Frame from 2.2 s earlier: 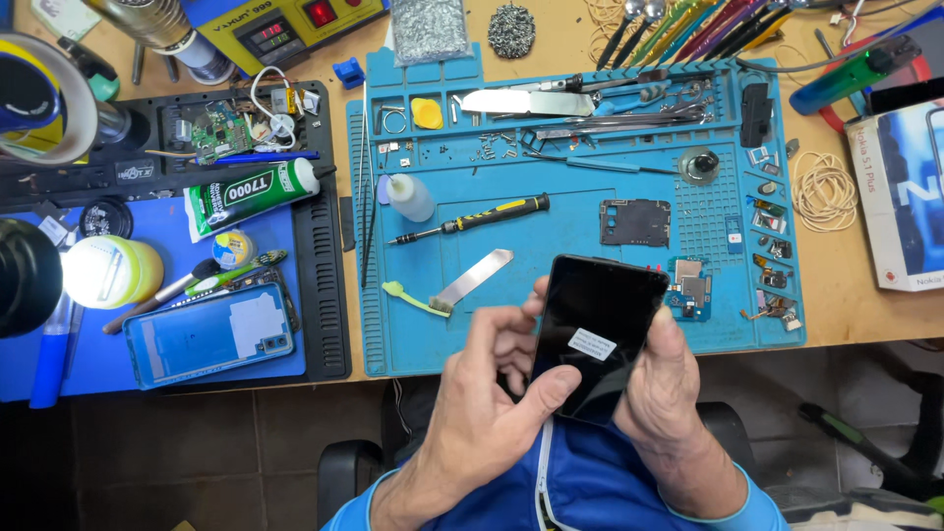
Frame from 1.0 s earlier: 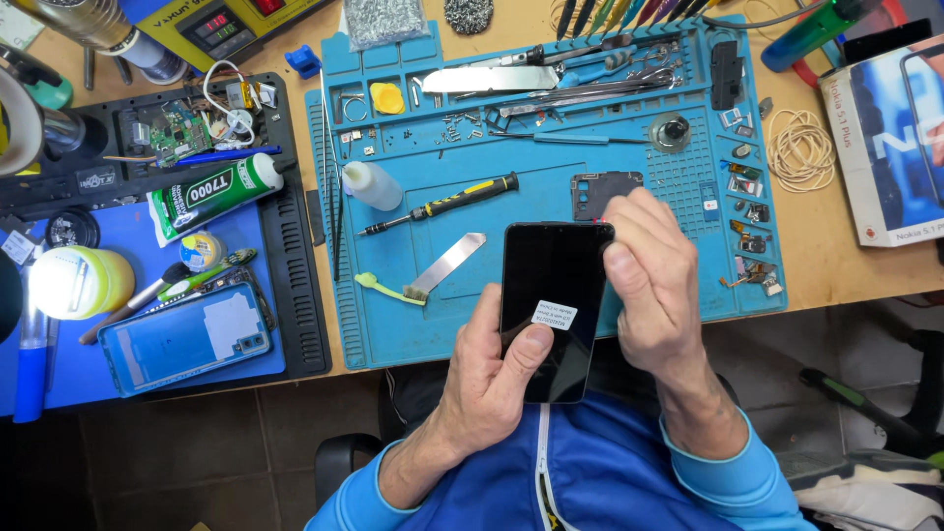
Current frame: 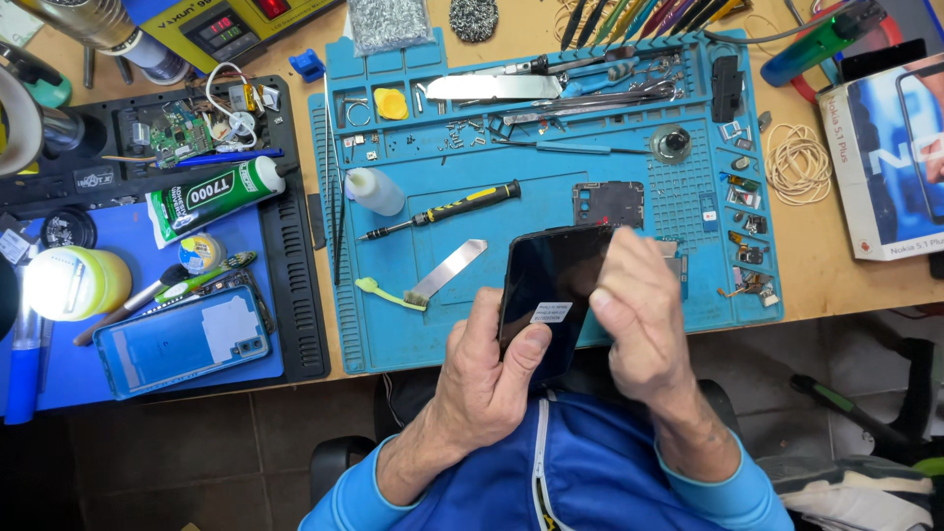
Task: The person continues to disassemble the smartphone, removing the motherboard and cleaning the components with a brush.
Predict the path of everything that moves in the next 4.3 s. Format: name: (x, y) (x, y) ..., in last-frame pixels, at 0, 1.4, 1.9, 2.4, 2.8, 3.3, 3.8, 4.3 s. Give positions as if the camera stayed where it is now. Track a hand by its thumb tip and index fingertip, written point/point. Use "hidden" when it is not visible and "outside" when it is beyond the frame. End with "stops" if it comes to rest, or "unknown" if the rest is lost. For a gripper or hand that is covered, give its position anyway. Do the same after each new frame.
black smartphone with open back: (550, 302) (675, 344) (645, 304) (612, 397) (582, 348) (563, 352) (565, 355) (557, 369)
right hand: (603, 282)/(623, 316) (780, 302)/(678, 250) (678, 348)/(634, 298) (665, 356)/(657, 359) (648, 320)/(648, 318) (636, 316)/(618, 318) (620, 304)/(631, 326) (633, 331)/(634, 349)

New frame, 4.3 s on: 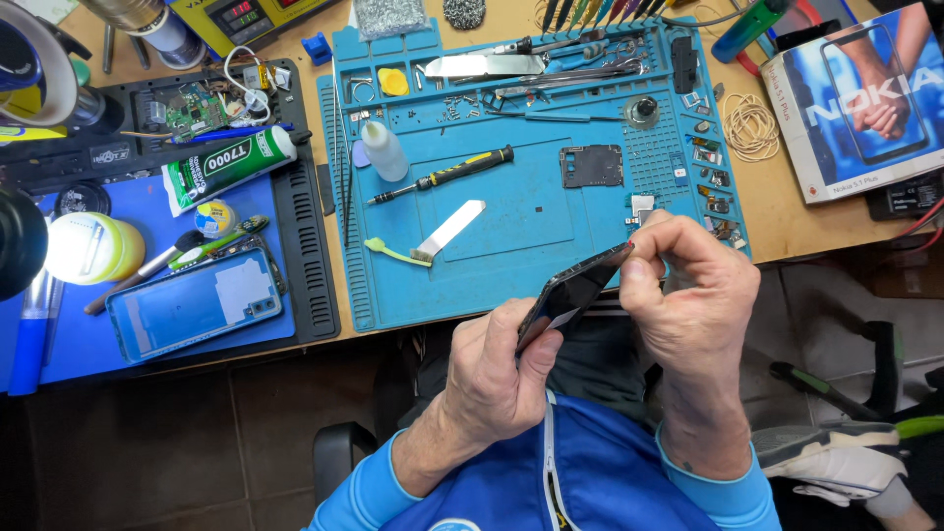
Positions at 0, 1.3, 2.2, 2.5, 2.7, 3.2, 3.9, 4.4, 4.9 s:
black smartphone with open back: (568, 296) (567, 238) (533, 245) (551, 256) (546, 252) (544, 247) (542, 247) (543, 249) (553, 254)
left hand: (549, 337)/(545, 303) (553, 269)/(547, 246) (522, 253)/(530, 235) (534, 267)/(541, 237) (529, 264)/(532, 225) (527, 253)/(535, 223) (519, 244)/(539, 216) (520, 246)/(543, 225) (529, 257)/(548, 219)
right hand: (632, 258)/(635, 271) (612, 207)/(632, 217) (578, 270)/(601, 283) (603, 222)/(623, 236) (596, 202)/(617, 218) (591, 195)/(611, 211) (564, 286)/(590, 310) (564, 288)/(590, 312) (583, 256)/(608, 284)

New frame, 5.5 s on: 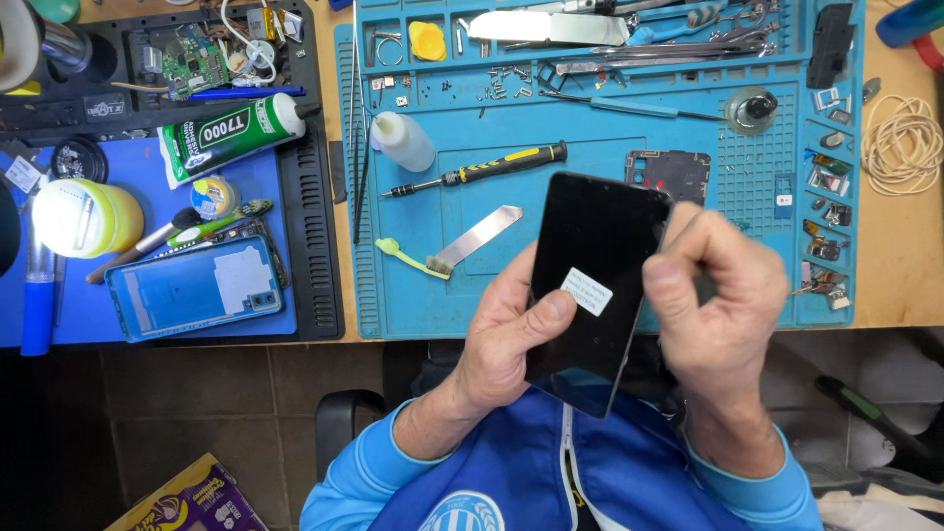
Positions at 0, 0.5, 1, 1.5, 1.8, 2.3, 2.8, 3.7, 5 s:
black smartphone with open back: (594, 292) (507, 214) (511, 241) (515, 233) (516, 231) (518, 231) (568, 286) (557, 274) (559, 265)
black motherboard cover plate: (668, 176) (668, 176) (668, 176) (668, 176) (668, 176) (668, 176) (668, 176) (670, 165) (718, 284)
left hand: (564, 298)/(591, 235) (532, 261)/(483, 189) (542, 280)/(504, 226) (546, 272)/(504, 217) (545, 270)/(511, 220) (543, 274)/(511, 222) (524, 288)/(540, 271) (554, 278)/(556, 275) (555, 290)/(535, 253)
right hand: (656, 256)/(680, 295) (545, 354)/(627, 303) (608, 273)/(649, 257) (596, 285)/(658, 274) (604, 281)/(662, 275) (624, 276)/(671, 276) (709, 261)/(732, 251) (662, 166)/(672, 153) (746, 274)/(734, 267)

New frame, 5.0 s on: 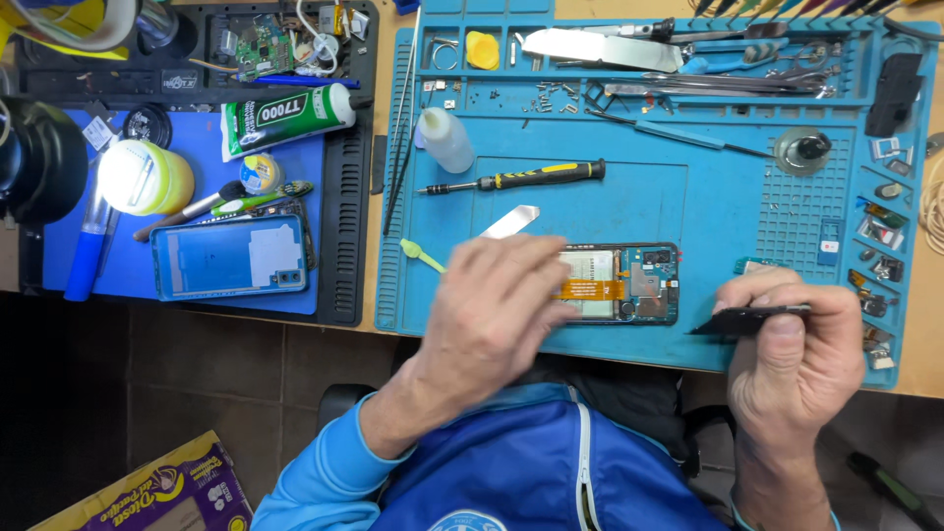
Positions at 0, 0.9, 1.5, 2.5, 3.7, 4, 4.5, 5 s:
black motherboard cover plate: (749, 319) (774, 310) (699, 287) (656, 276) (652, 274) (647, 278) stops
left hand: (579, 304)/(563, 265) (503, 208)/(490, 201) (666, 332)/(657, 260) (651, 315)/(628, 244) (656, 300)/(637, 243) (657, 299)/(635, 245) (655, 296)/(631, 244) (642, 301)/(625, 275)
right hand: (780, 313)/(768, 305) (799, 302)/(819, 278) (697, 311)/(782, 270) (722, 297)/(745, 274) (643, 306)/(667, 245) (638, 309)/(649, 253) (631, 305)/(646, 251) (659, 296)/(675, 277)

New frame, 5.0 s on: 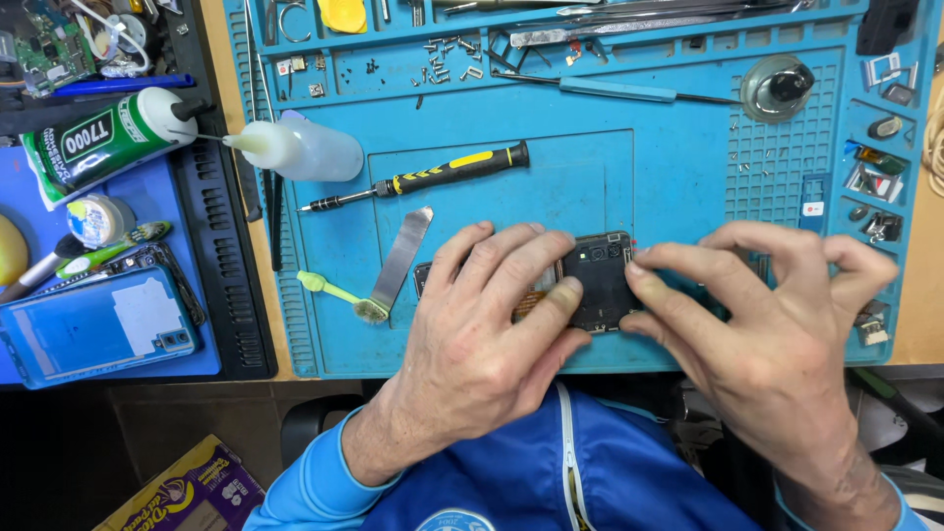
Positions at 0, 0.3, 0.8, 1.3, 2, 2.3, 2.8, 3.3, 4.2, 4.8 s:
black smartphone with open back: (528, 289) (521, 289) (521, 293) (520, 313) (524, 289) (524, 293) (531, 297) stops
black motherboard cover plate: (597, 282) (595, 284) (598, 287) (604, 301) stops
small lime-green toothbrush: (341, 294) (341, 294) (341, 294) (341, 294) (334, 292) (339, 270) (335, 271) stops
black and yellow screwdriver: (419, 180) (419, 180) (419, 180) (419, 180) (419, 180) (419, 180) (485, 193) (591, 250) (530, 213) (527, 223)
left hand: (593, 326)/(571, 291) (592, 316)/(572, 310) (587, 319)/(570, 319) (589, 369)/(560, 313) (300, 296)/(313, 297) (293, 236)/(322, 235) (384, 207)/(387, 237) (672, 233)/(687, 221) (603, 262)/(606, 243) (603, 269)/(601, 254)
right hand: (616, 304)/(635, 275) (609, 308)/(627, 280) (605, 304)/(623, 303) (590, 318)/(613, 281) (585, 330)/(622, 262) (583, 339)/(633, 267) (648, 356)/(677, 309) (680, 346)/(683, 299) (756, 313)/(751, 281) (678, 305)/(668, 304)

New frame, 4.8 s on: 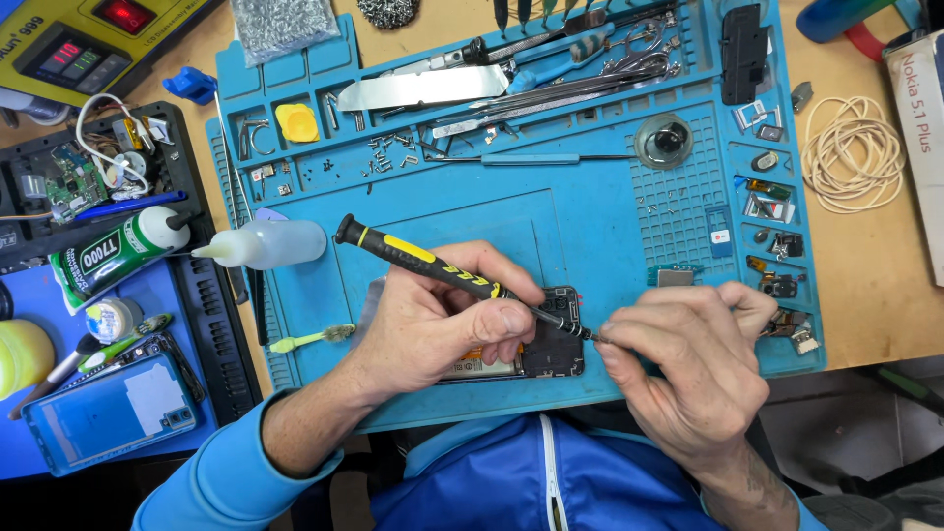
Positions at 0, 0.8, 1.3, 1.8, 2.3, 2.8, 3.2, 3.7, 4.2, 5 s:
black and yellow screwdriver: (462, 280) (459, 297) (455, 310) (456, 319) (457, 321) (460, 336) (525, 356) (626, 316) (620, 295) (615, 304)
left hand: (529, 313)/(535, 298) (537, 326)/(540, 306) (532, 340)/(537, 319) (533, 346)/(540, 331) (536, 350)/(541, 328) (545, 339)/(532, 317) (593, 343)/(563, 323) (641, 392)/(630, 299) (597, 360)/(595, 302) (586, 376)/(586, 303)
right hand: (605, 336)/(603, 335) (600, 326)/(607, 334) (603, 331)/(605, 330) (602, 332)/(606, 331) (593, 335)/(608, 329) (593, 320)/(617, 321) (636, 336)/(639, 320) (765, 426)/(785, 360) (718, 363)/(759, 301) (735, 300)/(788, 217)

